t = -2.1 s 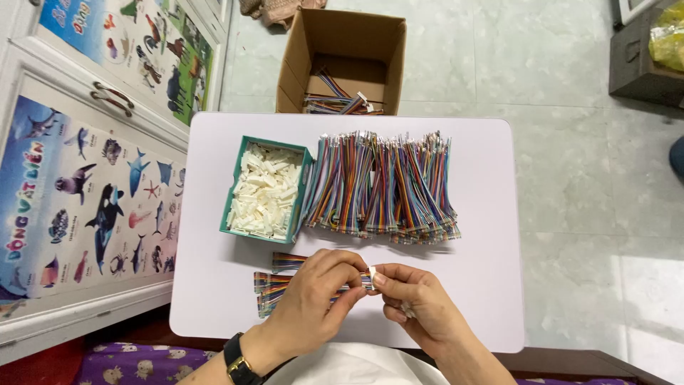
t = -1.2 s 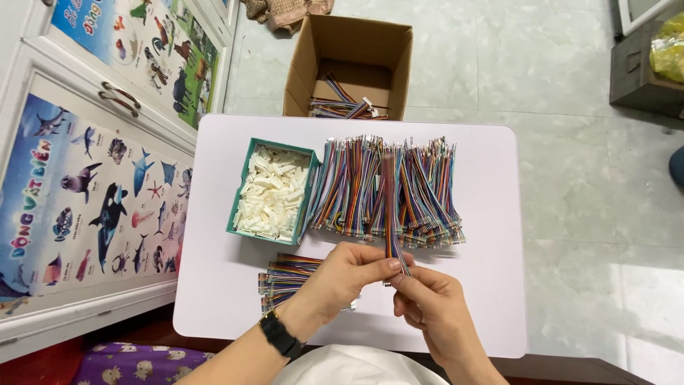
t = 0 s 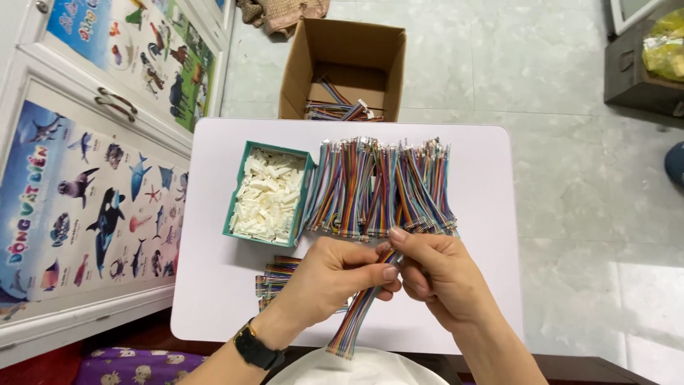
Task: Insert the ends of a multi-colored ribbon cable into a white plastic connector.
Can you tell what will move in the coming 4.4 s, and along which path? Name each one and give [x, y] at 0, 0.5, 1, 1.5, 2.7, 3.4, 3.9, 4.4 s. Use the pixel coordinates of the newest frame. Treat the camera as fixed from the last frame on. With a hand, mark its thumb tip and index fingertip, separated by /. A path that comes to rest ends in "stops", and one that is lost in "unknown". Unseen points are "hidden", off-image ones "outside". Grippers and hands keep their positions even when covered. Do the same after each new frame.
rainbow ribbon cable: [361, 304] [361, 308] [358, 308] [354, 309] [330, 310] [330, 318] [324, 309] [321, 308]
white plastic connector: hidden hidden hidden hidden [382, 259] [379, 284] [392, 288] [388, 286]
left hand: [390, 272]/[395, 277] [386, 276]/[392, 279] [383, 277]/[390, 280] [380, 277]/[387, 281] [365, 289]/[375, 288] [377, 305]/[384, 308] [372, 299]/[373, 307] [372, 298]/[372, 306]
right hand: [402, 233]/[391, 259] [409, 240]/[425, 285] [405, 241]/[411, 270] [402, 243]/[407, 276] [396, 260]/[377, 258] [389, 294]/[376, 288] [401, 288]/[384, 279] [398, 286]/[381, 277]

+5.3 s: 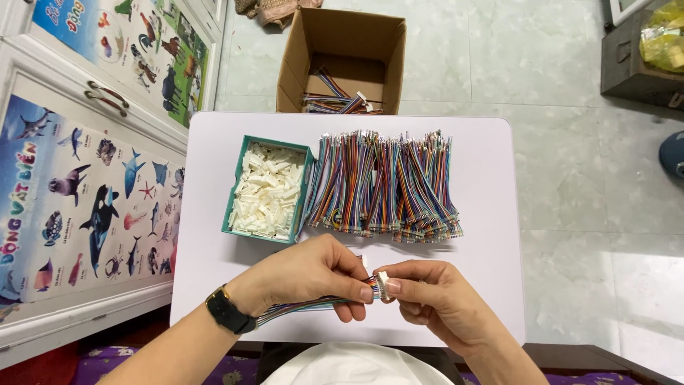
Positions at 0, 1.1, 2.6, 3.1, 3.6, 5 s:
rainbow ribbon cable: [316, 303] [318, 311] [311, 279] [293, 273] stops
rainbow ribbon cable: hidden hidden hidden [392, 206] [374, 249] [356, 300]
white plastic connector: [384, 286] [383, 288] [355, 263] hidden hidden hidden
left hand: [368, 297]/[367, 304] [376, 300]/[376, 310] [351, 286]/[355, 258] [397, 247]/[403, 256] [376, 228]/[389, 232] [392, 269]/[398, 280]
right hand: [392, 287]/[379, 279] [384, 297]/[378, 293] [403, 221]/[428, 210] [407, 256]/[401, 262] [388, 293]/[390, 305] [395, 249]/[387, 250]

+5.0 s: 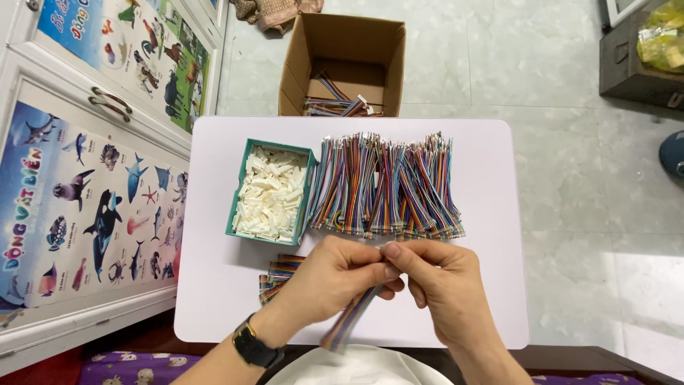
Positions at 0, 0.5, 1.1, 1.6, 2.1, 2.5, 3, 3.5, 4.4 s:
rainbow ribbon cable: [358, 303] [334, 303] [341, 322] [338, 310] [328, 310] [328, 311] [323, 311] [322, 313] [323, 307]
white plastic connector: hidden [406, 263] [400, 269] [385, 282] [396, 298] [394, 296] [392, 302] [388, 297] [382, 294]
handful of white connectors: hidden [405, 278] [416, 298] hidden hidden hidden hidden hidden [417, 297]
left hand: [393, 272]/[399, 283] [373, 269]/[386, 269] [382, 306]/[391, 308] [384, 295]/[392, 295] [381, 310]/[382, 317] [379, 308]/[379, 316] [376, 310]/[378, 319] [374, 309]/[373, 316] [371, 302]/[367, 321]
right hand: [396, 252]/[388, 253] [407, 270]/[392, 246] [414, 251]/[397, 261] [395, 290]/[382, 282] [404, 300]/[393, 292] [403, 296]/[388, 290] [402, 304]/[390, 295] [392, 302]/[386, 298] [382, 301]/[378, 298]

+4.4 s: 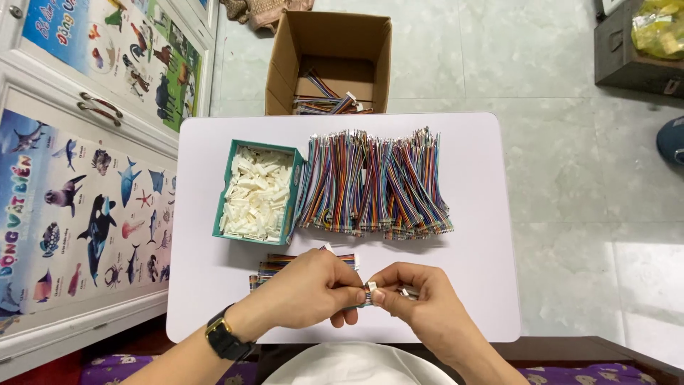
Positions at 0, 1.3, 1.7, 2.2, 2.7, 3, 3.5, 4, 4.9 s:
rainbow ribbon cable: [312, 305] [310, 300] [310, 302] [304, 290] hidden hidden hidden hidden hidden
rainbow ribbon cable: hidden hidden hidden hidden [399, 204] [373, 221] [347, 257] [351, 307] [346, 299]
white plastic connector: [371, 290] [370, 284] [370, 285] [353, 284] hidden hidden hidden hidden hidden
left hand: [359, 299]/[355, 318] [355, 293]/[340, 311] [362, 295]/[359, 313] [340, 293]/[339, 290] [368, 259]/[387, 251] [375, 272]/[394, 261] [338, 203]/[352, 200] [382, 266]/[389, 269] [377, 261]/[393, 264]
right hand: [371, 298]/[368, 295] [372, 287]/[367, 284] [374, 287]/[371, 284] [404, 250]/[404, 251] [416, 249]/[409, 255] [379, 272]/[368, 269] [364, 313]/[356, 324] [400, 235]/[377, 252] [387, 244]/[378, 248]

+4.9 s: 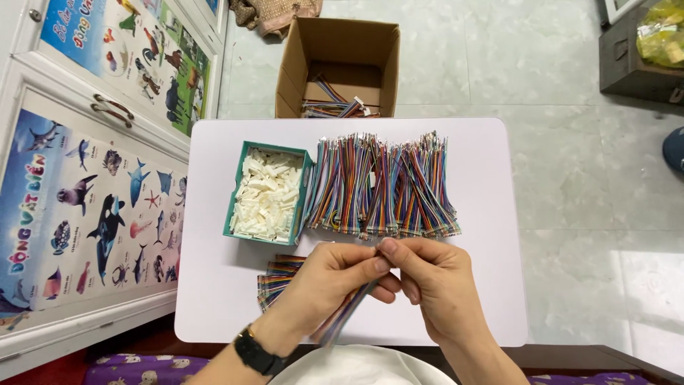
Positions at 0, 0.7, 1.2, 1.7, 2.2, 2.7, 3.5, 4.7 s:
rainbow ribbon cable: [352, 302] [334, 322] [333, 327] [323, 320] [321, 316] [320, 314] [317, 317] [319, 332]
left hand: [383, 264]/[398, 267] [378, 305]/[387, 308] [388, 325]/[396, 331] [378, 315]/[378, 326] [374, 311]/[377, 321] [374, 309]/[374, 318] [373, 315]/[372, 320] [366, 306]/[372, 320]
right hand: [392, 247]/[383, 251] [389, 300]/[376, 297] [396, 312]/[376, 295] [401, 308]/[386, 296] [400, 303]/[385, 291] [398, 303]/[383, 290] [391, 301]/[383, 292] [384, 298]/[377, 294]

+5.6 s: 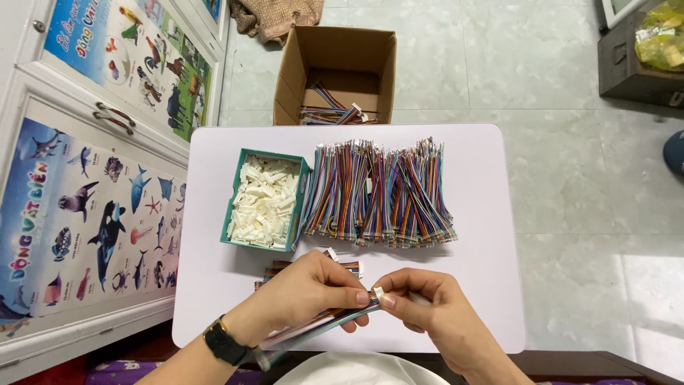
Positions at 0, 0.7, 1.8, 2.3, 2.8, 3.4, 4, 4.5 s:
rainbow ribbon cable: [321, 324] [319, 300] [300, 287] [277, 296] stops
rainbow ribbon cable: hidden hidden hidden [394, 217] [396, 235] [379, 241] [361, 264] [374, 318]
white plastic connector: [379, 295] [378, 286] [351, 279] [312, 340] [312, 340] [312, 340] [312, 340] hidden
left hand: [367, 301]/[370, 313] [364, 295]/[362, 311] [343, 288]/[345, 273] [393, 383]/[427, 371] outside/[390, 377] [395, 294]/[407, 287] [349, 217]/[367, 216] [399, 291]/[408, 296]
right hand: [384, 301]/[377, 298] [379, 293]/[374, 287] [362, 235]/[391, 231] [416, 234]/[422, 249] [419, 288]/[403, 293] [392, 304]/[382, 321] [381, 328]/[358, 328] [424, 247]/[398, 265]

